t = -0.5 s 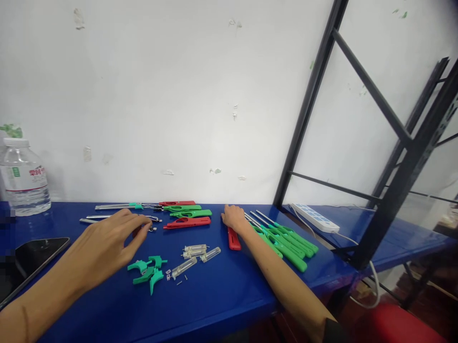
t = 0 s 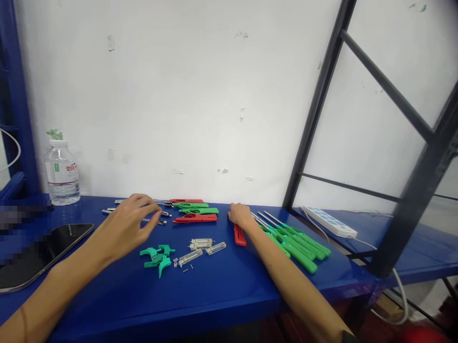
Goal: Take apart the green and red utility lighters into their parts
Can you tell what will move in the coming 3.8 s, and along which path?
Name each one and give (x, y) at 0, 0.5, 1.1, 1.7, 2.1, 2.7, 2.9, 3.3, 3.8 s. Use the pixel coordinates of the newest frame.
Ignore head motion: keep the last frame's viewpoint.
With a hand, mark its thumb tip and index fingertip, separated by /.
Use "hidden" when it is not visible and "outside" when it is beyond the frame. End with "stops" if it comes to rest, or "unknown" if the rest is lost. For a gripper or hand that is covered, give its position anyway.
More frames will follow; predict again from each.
left hand: (162, 213)/(161, 215) (169, 218)/(162, 209) (167, 224)/(159, 204) (179, 210)/(178, 198) (179, 199)/(177, 192) (174, 205)/(175, 196) (174, 204)/(175, 195) (171, 200)/(171, 193) (170, 201)/(168, 197)

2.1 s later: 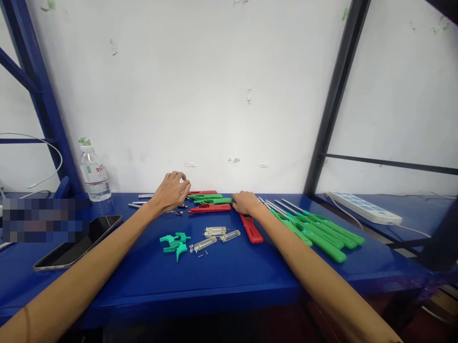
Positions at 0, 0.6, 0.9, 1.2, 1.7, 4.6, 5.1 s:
red utility lighter with metal nozzle: (250, 227) (250, 227) (250, 227) (250, 227) (250, 227) (245, 217) (238, 220)
left hand: (192, 190)/(190, 184) (188, 196)/(188, 188) (188, 195)/(188, 187) (185, 192)/(184, 185) (184, 193)/(182, 189) (183, 189)/(187, 189) (197, 195)/(201, 195)

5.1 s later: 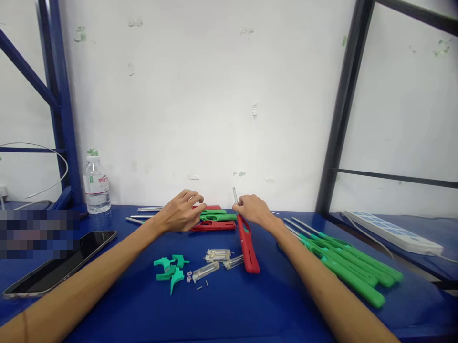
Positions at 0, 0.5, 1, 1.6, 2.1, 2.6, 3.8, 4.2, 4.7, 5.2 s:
red utility lighter with metal nozzle: (245, 242) (233, 256) (230, 230) (211, 214) (212, 226) (213, 232) stops
left hand: (200, 209)/(204, 210) (224, 225)/(235, 228) (216, 217)/(214, 220) (203, 221)/(203, 213) (207, 233)/(197, 228) (208, 232)/(195, 230) (206, 235)/(196, 231) stops
right hand: (235, 210)/(240, 207) (219, 210)/(230, 218) (222, 193)/(223, 206) (232, 185)/(232, 188) (232, 185)/(232, 188) unknown

